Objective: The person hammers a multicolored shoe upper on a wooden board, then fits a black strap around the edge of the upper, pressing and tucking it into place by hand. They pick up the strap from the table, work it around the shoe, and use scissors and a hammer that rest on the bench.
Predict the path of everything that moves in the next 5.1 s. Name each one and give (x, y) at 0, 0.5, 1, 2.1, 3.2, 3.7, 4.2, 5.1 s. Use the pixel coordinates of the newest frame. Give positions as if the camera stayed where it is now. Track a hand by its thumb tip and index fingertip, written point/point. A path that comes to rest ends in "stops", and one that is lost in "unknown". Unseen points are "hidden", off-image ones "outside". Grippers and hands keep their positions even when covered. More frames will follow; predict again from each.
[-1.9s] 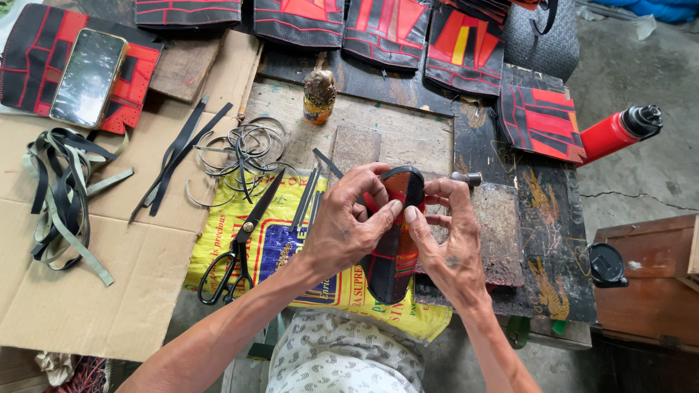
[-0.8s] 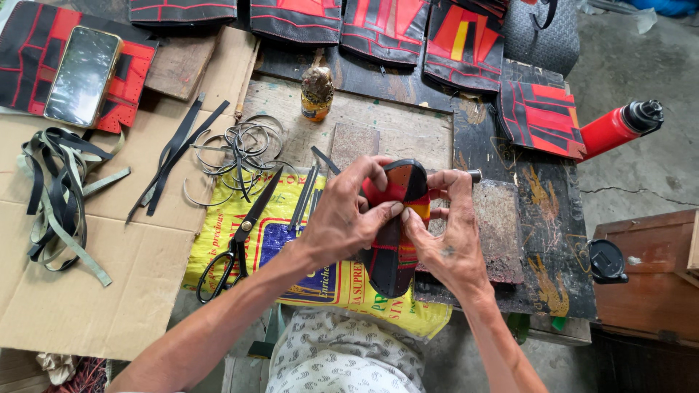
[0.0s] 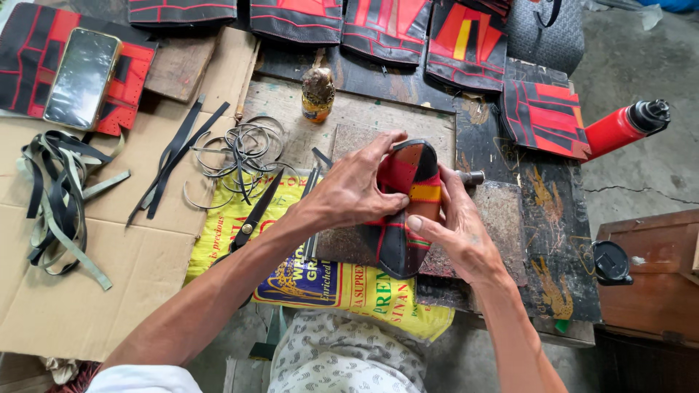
multicolored patchwork leather upper: (406, 207) (398, 193) (400, 196) (407, 195) (429, 183) (380, 156) stops
bundle of black and gray straps: (62, 203) (62, 203) (62, 203) (62, 203) (62, 203) (62, 203) (104, 182) (25, 169)
small bunch of black strips: (175, 159) (175, 159) (175, 159) (175, 159) (175, 159) (175, 159) (175, 159) (165, 80)
left hand: (405, 202)/(406, 133) (419, 163)/(421, 127) (424, 156)/(420, 123) (408, 214)/(403, 115) (316, 167)/(324, 148) (94, 172)/(91, 174) (125, 192)/(103, 196) (36, 180)/(49, 176)
right hand: (411, 223)/(423, 162) (410, 208)/(431, 147) (405, 207)/(452, 122) (409, 208)/(427, 120) (441, 192)/(469, 100) (287, 152)/(278, 108) (204, 181)/(187, 170) (164, 63)/(158, 49)

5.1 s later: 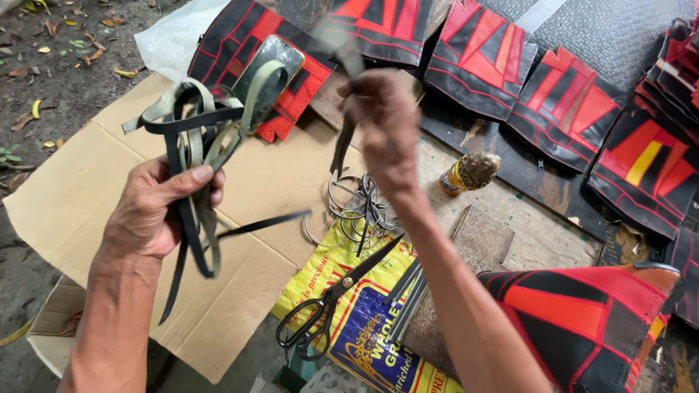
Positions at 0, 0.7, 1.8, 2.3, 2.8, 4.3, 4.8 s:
bundle of black and gray straps: (199, 158) (286, 149) (302, 151) (280, 149) (268, 153) (299, 191) (304, 200)
small bunch of black strips: (347, 120) (416, 169) stops
long black strap with pale underside: hidden hidden hidden hidden (451, 132) hidden (487, 83)
left hand: (201, 170)/(210, 166) (291, 135)/(314, 124) (311, 157)/(315, 138) (298, 145)/(306, 119) (283, 145)/(284, 137) unknown
right hand: (352, 102)/(354, 88) (381, 154)/(378, 143) (375, 151)/(377, 146) (342, 211)/(330, 181) (521, 155)/(501, 152) (288, 215)/(291, 165) (446, 149)/(447, 117)

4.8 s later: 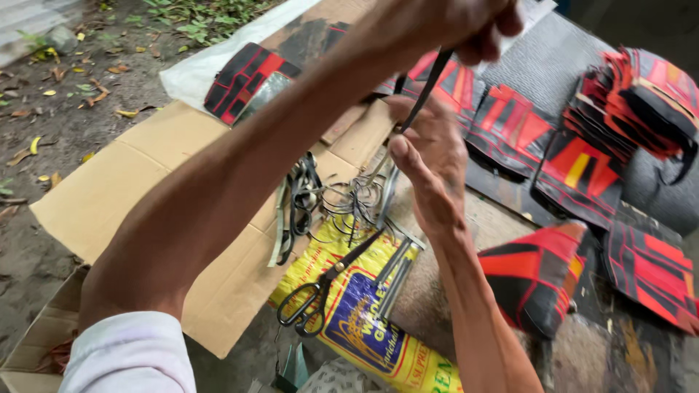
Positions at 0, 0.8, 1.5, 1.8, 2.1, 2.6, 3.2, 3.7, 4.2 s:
multicolored patchwork leather upper: (535, 277) (535, 277) (535, 277) (511, 279) (545, 286) (573, 273) (541, 301) (520, 310) (567, 305)
long black strap with pale underside: (426, 93) (398, 319) (419, 301) (403, 321) (403, 315) (388, 308) (375, 378) outside (429, 336)
wooden-handled hammer: hidden (562, 353) (620, 364) stops
left hand: outside (417, 243)/(427, 234) (469, 357)/(469, 348) (498, 383)/(498, 375) (484, 387)/(486, 381) (461, 344)/(464, 338) (417, 310)/(421, 300) outside/(407, 392) (469, 278)/(464, 277)
right hand: (405, 140)/(406, 121) (541, 354)/(568, 340) (554, 285)/(535, 275) (512, 274)/(497, 266) (544, 295)/(520, 280) (570, 279)/(539, 257) (494, 335)/(574, 318) (529, 321)/(533, 299) (527, 366)/(543, 340)

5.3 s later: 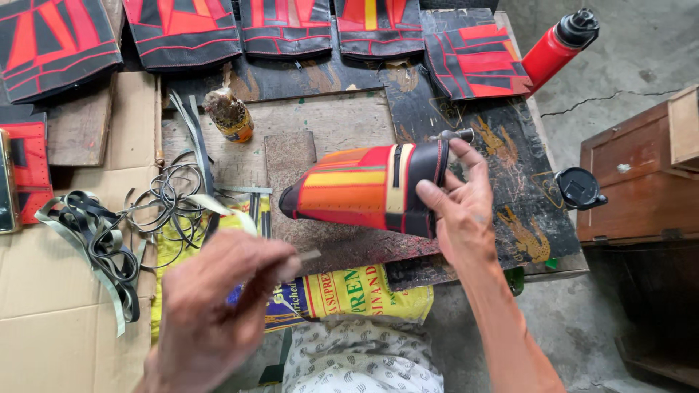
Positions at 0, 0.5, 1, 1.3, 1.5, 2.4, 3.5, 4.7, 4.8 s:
multicolored patchwork leather upper: (368, 188) (377, 185) (362, 192) (368, 194) (359, 190) (339, 187) (345, 193) (349, 195) (351, 198)
long black strap with pale underside: (235, 216) (289, 266) (351, 279) (353, 256) (350, 257) (331, 268) (324, 280) (318, 280) (326, 276)
left hand: (288, 262)/(286, 249) (295, 346)/(326, 317) (410, 198)/(413, 193) (409, 187)/(402, 192) (393, 200)/(384, 197) (388, 190)/(388, 186) (391, 207)/(389, 207) (393, 208)/(389, 208) (384, 207)/(379, 208)
right hand: (424, 191)/(448, 152) (434, 193)/(433, 157) (415, 199)/(421, 168) (427, 204)/(425, 183) (414, 203)/(412, 181) (414, 183)/(401, 159) (430, 208)/(410, 177) (413, 209)/(411, 180) (414, 209)/(412, 180)

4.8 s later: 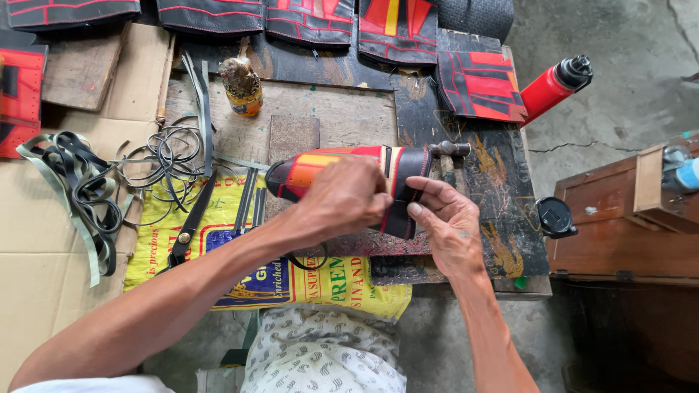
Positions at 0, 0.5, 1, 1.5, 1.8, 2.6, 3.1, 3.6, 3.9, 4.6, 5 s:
long black strap with pale underside: (315, 260) (375, 200) (364, 206) (364, 199) (357, 204) (362, 211) (359, 205) (359, 205) (357, 203) (357, 196) (357, 195)
left hand: (383, 200)/(376, 201) (353, 194)/(350, 194) (343, 198)/(335, 197) (341, 193)/(328, 193) (330, 194)/(317, 186) (332, 206)/(321, 198) (338, 197)/(323, 192) (339, 198)/(325, 196) (335, 197)/(322, 192) (339, 192)/(324, 188) (338, 190)/(321, 188)
right hand: (410, 208)/(411, 181) (411, 207)/(412, 184) (412, 215)/(419, 195) (412, 210)/(418, 192) (410, 216)/(413, 198) (403, 221)/(418, 206) (394, 253)/(401, 209) (389, 258)/(398, 209) (387, 256)/(396, 207) (379, 253)/(389, 199) (370, 249)/(377, 194)

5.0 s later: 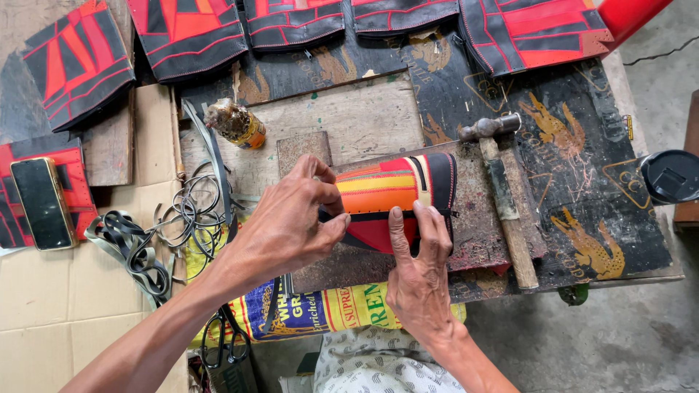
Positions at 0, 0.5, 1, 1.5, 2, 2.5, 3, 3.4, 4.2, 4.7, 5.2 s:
multicolored patchwork leather upper: (382, 203) (380, 202) (360, 195) (357, 185) (357, 182) (358, 184) (360, 185) (360, 186) (357, 180) stops
long black strap with pale underside: (374, 216) (364, 216) (336, 215) (329, 194) (329, 189) (325, 200) (324, 200) (325, 201) (328, 178) (330, 178) (325, 182)
left hand: (344, 223)/(329, 220) (336, 225)/(318, 219) (286, 230)/(275, 233) (287, 208)/(279, 210) (285, 201)/(277, 205) (282, 213)/(273, 218) (283, 214)/(279, 216) (283, 212)/(284, 212) (278, 186)/(284, 184) (287, 181)/(290, 177) (283, 187)/(284, 189)
right hand: (407, 265)/(395, 211) (398, 264)/(374, 213) (390, 258)/(356, 210) (383, 243)/(356, 187) (380, 237)/(357, 180) (373, 245)/(345, 190) (376, 244)/(345, 191) (379, 243)/(347, 192) (382, 228)/(353, 168) stops

